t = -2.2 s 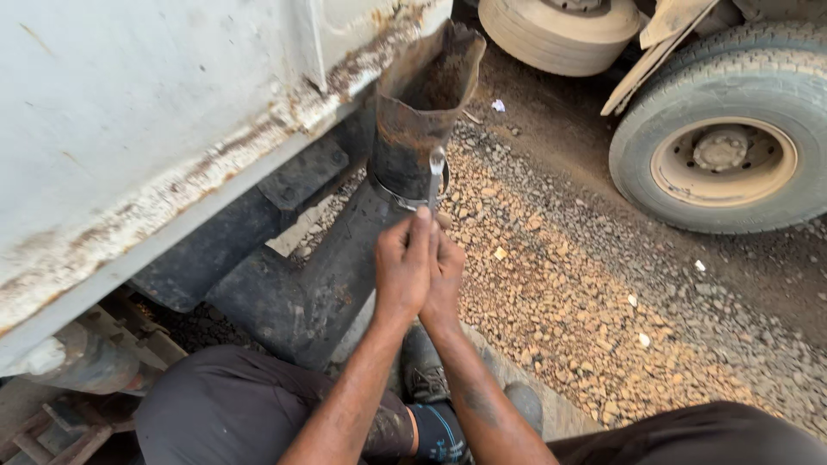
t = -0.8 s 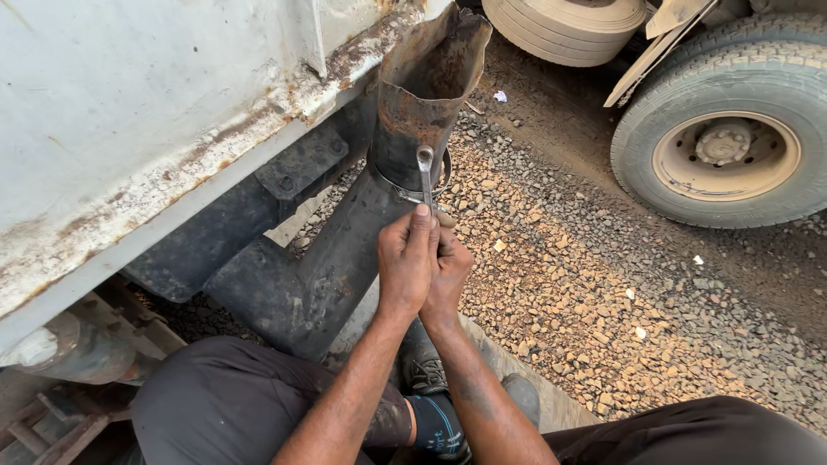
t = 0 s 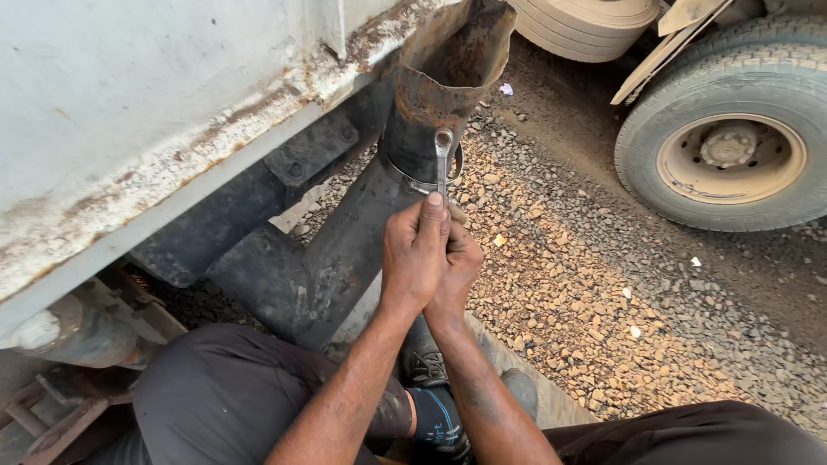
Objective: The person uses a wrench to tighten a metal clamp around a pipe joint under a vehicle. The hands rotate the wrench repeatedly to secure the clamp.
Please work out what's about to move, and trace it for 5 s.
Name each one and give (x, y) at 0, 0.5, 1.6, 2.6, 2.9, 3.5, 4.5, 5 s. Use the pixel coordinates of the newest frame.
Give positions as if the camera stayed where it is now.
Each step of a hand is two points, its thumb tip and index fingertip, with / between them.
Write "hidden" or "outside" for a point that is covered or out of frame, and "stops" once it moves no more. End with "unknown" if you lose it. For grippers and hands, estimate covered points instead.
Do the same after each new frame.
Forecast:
left hand: (435, 199)/(455, 224) (441, 195)/(464, 221) (430, 194)/(449, 208) (435, 191)/(457, 201) (438, 190)/(458, 197) (439, 194)/(452, 196) (439, 197)/(448, 201) (429, 199)/(442, 209)
right hand: (437, 221)/(421, 240) (445, 215)/(427, 234) (435, 215)/(420, 233) (438, 209)/(429, 229) (439, 208)/(426, 226) (437, 212)/(416, 230) (425, 210)/(407, 237) (423, 212)/(399, 239)

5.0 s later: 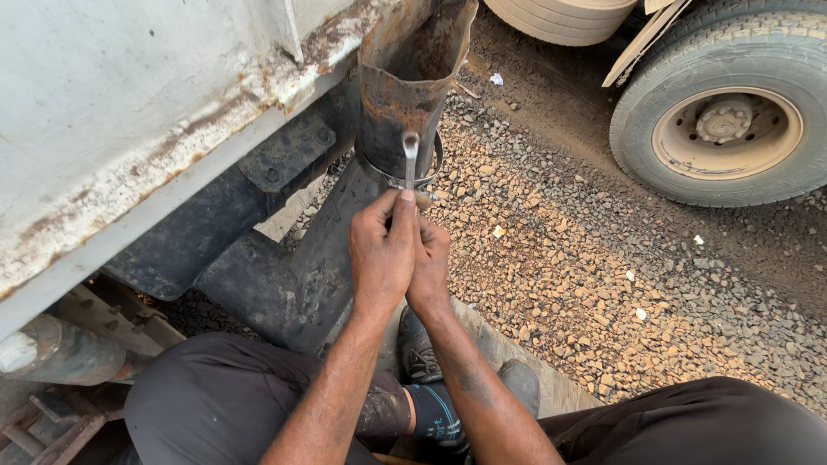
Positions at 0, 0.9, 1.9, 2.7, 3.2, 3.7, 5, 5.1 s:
silver ring wrench: (410, 187) (407, 183) (405, 184) (408, 187) (410, 187) (414, 171) (417, 190) (417, 189)
left hand: (409, 197)/(424, 205) (406, 192)/(423, 197) (409, 191)/(411, 203) (408, 196)/(422, 197) (411, 197)/(421, 197) (411, 186)/(432, 185) (414, 193)/(435, 204) (416, 194)/(436, 204)
right hand: (405, 210)/(384, 238) (396, 211)/(383, 238) (393, 215)/(380, 243) (388, 221)/(382, 226) (399, 217)/(384, 228) (415, 206)/(398, 224) (402, 220)/(396, 229) (403, 220)/(397, 231)

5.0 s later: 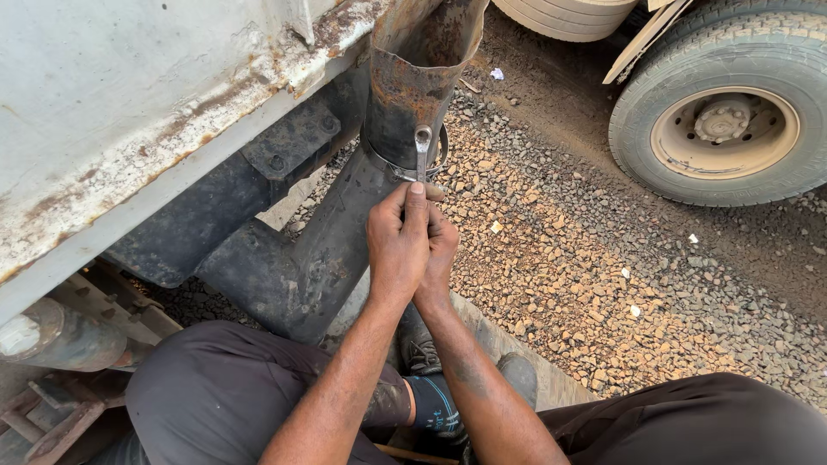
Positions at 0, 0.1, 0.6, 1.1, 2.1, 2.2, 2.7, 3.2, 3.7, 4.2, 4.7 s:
silver ring wrench: (421, 181) (421, 180) (422, 173) (423, 177) (427, 165) (430, 164) (432, 173) (433, 168) (427, 148) (421, 150) (406, 152)
left hand: (419, 184)/(439, 196) (421, 184)/(441, 196) (422, 182)/(438, 194) (426, 179)/(443, 190) (426, 178)/(444, 184) (428, 175)/(446, 183) (430, 173)/(452, 185) (425, 177)/(453, 195) (417, 163)/(448, 181) (414, 164)/(447, 183) (396, 152)/(427, 184)
right hand: (405, 211)/(399, 220) (406, 212)/(400, 222) (414, 200)/(404, 220) (419, 197)/(408, 221) (427, 193)/(405, 211) (429, 189)/(407, 208) (433, 185)/(409, 208) (431, 191)/(412, 216) (427, 180)/(411, 192) (425, 182)/(406, 199) (409, 189)/(393, 186)

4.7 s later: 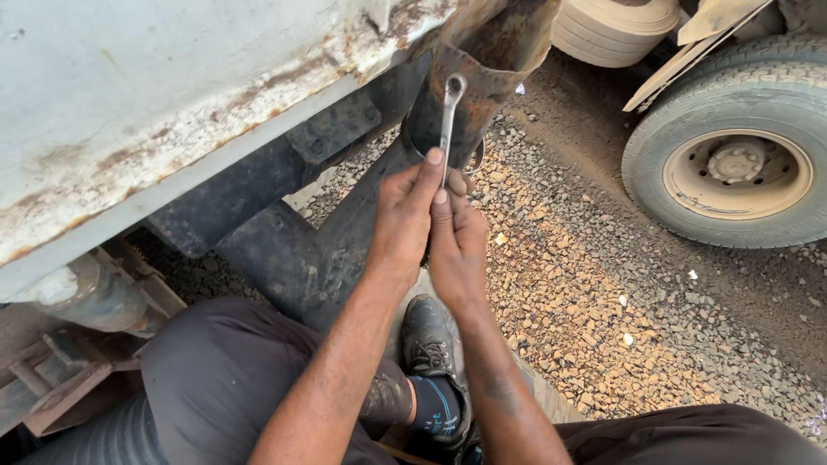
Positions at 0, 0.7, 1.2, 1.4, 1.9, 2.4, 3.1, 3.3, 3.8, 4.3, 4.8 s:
silver ring wrench: (445, 152) (449, 154) (445, 144) (440, 157) (437, 160) (436, 156) (453, 172) (452, 169) (463, 168) (444, 154) (429, 163)
left hand: (437, 151)/(461, 186) (445, 157)/(467, 199) (433, 148)/(460, 188) (432, 156)/(458, 196) (427, 164)/(454, 201) (427, 162)/(457, 198) (449, 176)/(470, 211) (446, 175)/(468, 212) (451, 168)/(476, 206) (427, 154)/(470, 178) (391, 156)/(441, 165)
right hand: (443, 189)/(425, 184) (449, 192)/(438, 186) (445, 188)/(433, 173) (441, 193)/(429, 178) (439, 198)/(430, 185) (441, 198)/(427, 193) (457, 209)/(440, 208) (455, 209)/(441, 200) (466, 205)/(447, 212) (456, 198)/(438, 202) (443, 198)/(432, 212)

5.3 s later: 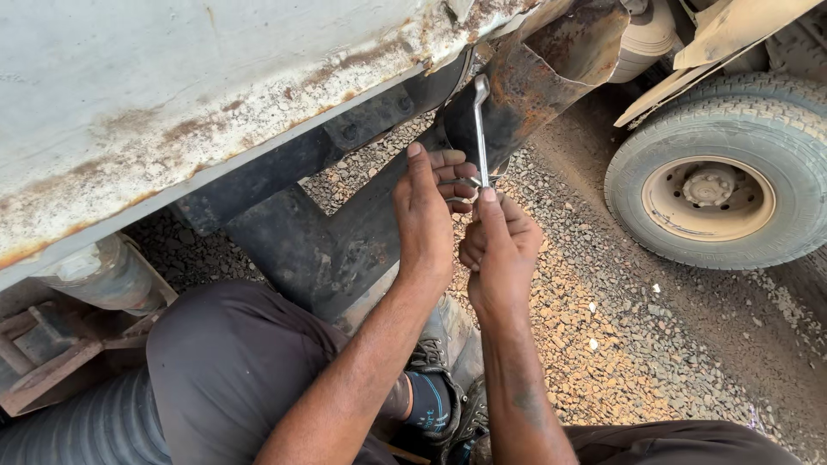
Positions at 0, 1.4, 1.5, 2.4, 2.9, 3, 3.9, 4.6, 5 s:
silver ring wrench: (482, 155) (478, 154) (482, 153) (462, 166) (490, 165) (499, 161) (497, 170) (500, 168) (501, 164)
left hand: (411, 149)/(462, 166) (410, 150)/(461, 168) (410, 150)/(460, 168) (438, 154)/(471, 169) (494, 175)/(510, 176) (497, 178)/(514, 176) (501, 178)/(517, 176) (500, 182)/(516, 186) (500, 177)/(518, 178)
right hand: (486, 197)/(470, 217) (490, 197)/(470, 214) (493, 196)/(472, 214) (467, 201)/(447, 201) (468, 207)/(454, 213) (480, 200)/(461, 209) (490, 194)/(462, 203) stops

